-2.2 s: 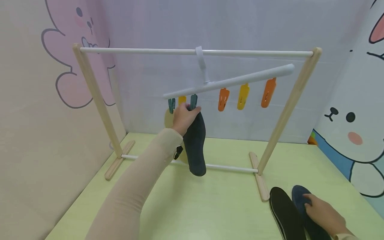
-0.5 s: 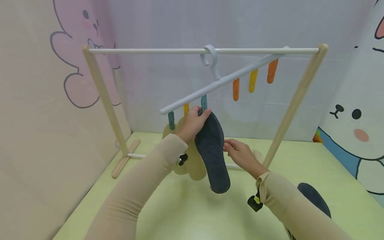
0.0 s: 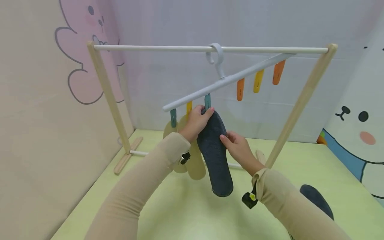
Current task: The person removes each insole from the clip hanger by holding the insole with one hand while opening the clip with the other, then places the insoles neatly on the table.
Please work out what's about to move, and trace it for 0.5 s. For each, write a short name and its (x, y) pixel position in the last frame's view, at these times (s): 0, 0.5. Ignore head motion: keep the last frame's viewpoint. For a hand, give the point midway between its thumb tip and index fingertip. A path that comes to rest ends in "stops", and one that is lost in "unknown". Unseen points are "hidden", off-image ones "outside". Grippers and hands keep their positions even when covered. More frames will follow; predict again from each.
right hand: (219, 136) (216, 125)

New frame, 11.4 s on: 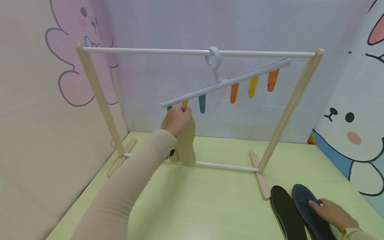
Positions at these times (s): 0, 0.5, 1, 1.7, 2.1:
white clip hanger: (226, 83) (231, 84) (240, 82) (219, 85) (219, 88)
beige insole: (186, 139) (187, 141) (195, 145) (191, 140) (188, 144)

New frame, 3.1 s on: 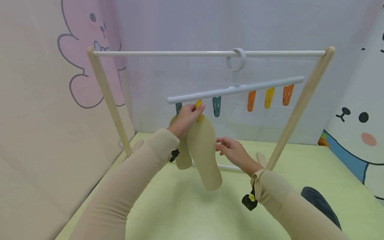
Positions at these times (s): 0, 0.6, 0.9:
right hand: (214, 143) (208, 129) (205, 124)

